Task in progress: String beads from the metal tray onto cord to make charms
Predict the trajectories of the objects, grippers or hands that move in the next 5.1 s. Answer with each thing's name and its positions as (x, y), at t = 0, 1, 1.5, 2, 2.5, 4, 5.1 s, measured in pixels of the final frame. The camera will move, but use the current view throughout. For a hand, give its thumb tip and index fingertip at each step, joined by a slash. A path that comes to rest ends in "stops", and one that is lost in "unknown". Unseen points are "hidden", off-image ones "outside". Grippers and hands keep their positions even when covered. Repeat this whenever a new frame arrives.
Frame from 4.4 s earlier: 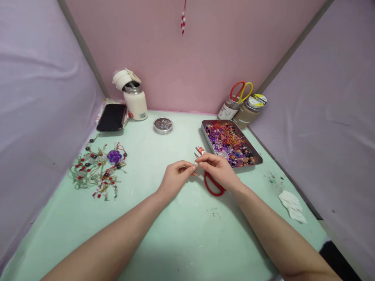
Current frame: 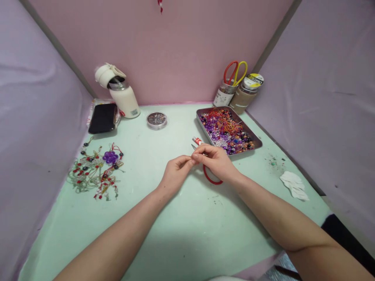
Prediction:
left hand: (196, 160)/(198, 161) (186, 156)/(190, 153) (186, 155)/(189, 154) (186, 156)/(189, 154) (186, 156)/(189, 154) (186, 156)/(189, 154) (192, 158)/(196, 156)
right hand: (195, 155)/(195, 158) (191, 161)/(189, 163) (195, 154)/(194, 156) (197, 153)/(197, 156) (197, 153)/(196, 157) (198, 152)/(197, 156) (193, 158)/(193, 156)

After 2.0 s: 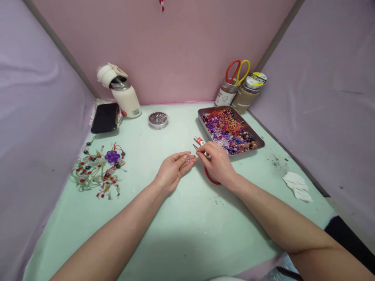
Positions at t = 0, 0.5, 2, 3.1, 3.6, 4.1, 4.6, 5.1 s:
small clear bead charm on thin cord: (189, 158) (189, 158) (189, 157) (192, 160) (192, 162) (195, 168) (197, 173) (195, 167)
left hand: (187, 156)/(190, 154) (188, 156)/(190, 154) (187, 155)/(191, 154) (193, 158)/(197, 156) (194, 156)/(197, 160) (198, 163)/(200, 168) (200, 167)/(201, 172) (196, 163)/(201, 164)
right hand: (199, 152)/(198, 156) (199, 153)/(198, 157) (199, 152)/(199, 156) (194, 157)/(194, 155) (195, 155)/(192, 157) (196, 161)/(191, 161) (200, 151)/(199, 154) (201, 148)/(201, 151)

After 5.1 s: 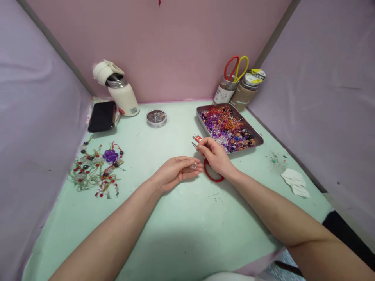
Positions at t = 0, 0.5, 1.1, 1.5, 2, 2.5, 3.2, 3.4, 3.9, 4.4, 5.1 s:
small clear bead charm on thin cord: (194, 165) (184, 153) (178, 146) (178, 146) (178, 147) (182, 149) (183, 151) (184, 153) (187, 155) stops
left hand: (195, 161)/(200, 162) (179, 147)/(188, 148) (177, 147)/(179, 142) (177, 146)/(179, 143) (175, 145)/(179, 144) (178, 147)/(183, 146) (180, 148)/(184, 146) (181, 149)/(186, 148) (185, 152)/(190, 152) stops
right hand: (200, 146)/(200, 149) (205, 141)/(206, 143) (198, 152)/(197, 154) (193, 159)/(192, 162) (205, 157)/(201, 161) (205, 148)/(201, 148) (203, 153)/(197, 155) (202, 153)/(197, 155) (202, 148)/(199, 150) (206, 141)/(204, 142) (196, 154)/(195, 156)

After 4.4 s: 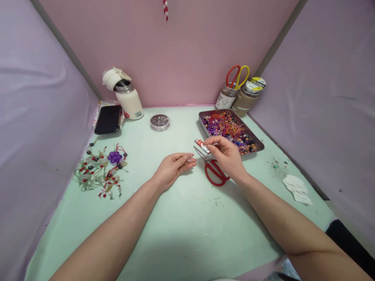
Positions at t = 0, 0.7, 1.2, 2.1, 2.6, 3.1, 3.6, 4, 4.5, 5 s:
left hand: (188, 156)/(193, 156) (187, 155)/(192, 155) (188, 155)/(192, 155) (188, 156)/(193, 156) (188, 156)/(193, 155) (188, 155)/(193, 155) (189, 156)/(193, 156) (192, 156)/(195, 156) (193, 156)/(196, 156) (196, 162)/(199, 155)
right hand: (208, 145)/(206, 146) (198, 158)/(197, 159) (199, 158)/(198, 160) (199, 158)/(198, 161) (198, 158)/(198, 161) (198, 158)/(198, 161) (197, 159)/(198, 160) (197, 159)/(197, 162) (197, 161)/(194, 159) (198, 158)/(197, 157)

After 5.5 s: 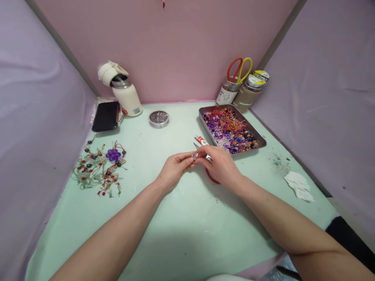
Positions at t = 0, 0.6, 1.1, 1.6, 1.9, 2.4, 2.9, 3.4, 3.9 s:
small clear bead charm on thin cord: (195, 156) (194, 159) (192, 156) (191, 157) (192, 156) (192, 157) (187, 155) (181, 159) (186, 163)
left hand: (197, 158)/(200, 153) (197, 155)/(202, 155) (190, 151)/(193, 151) (191, 152)/(195, 152) (192, 152)/(197, 153) (194, 154)/(199, 154) (182, 149)/(187, 146) (171, 142)/(173, 147) (184, 148)/(182, 158)
right hand: (198, 158)/(197, 156) (196, 158)/(196, 157) (202, 154)/(196, 156) (197, 158)/(194, 160) (196, 158)/(195, 161) (195, 158)/(195, 162) (192, 162)/(195, 160) (203, 150)/(206, 157) (196, 150)/(201, 155)

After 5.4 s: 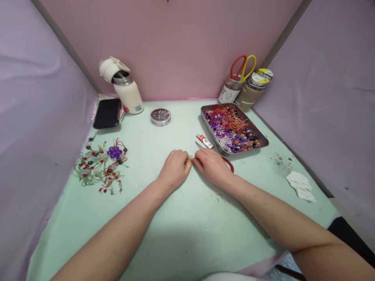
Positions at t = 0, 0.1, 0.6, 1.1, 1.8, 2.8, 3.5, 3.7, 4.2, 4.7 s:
small clear bead charm on thin cord: (192, 159) (192, 159) (193, 161) (194, 159) (194, 157) (194, 157) (190, 153) stops
right hand: (195, 159)/(199, 164) (195, 159)/(198, 165) (198, 163)/(201, 169) (200, 159)/(205, 165) (201, 157)/(207, 163) (198, 157)/(202, 163) (200, 153)/(198, 156) (203, 152)/(195, 149) (202, 144)/(201, 147) (203, 145)/(202, 146)

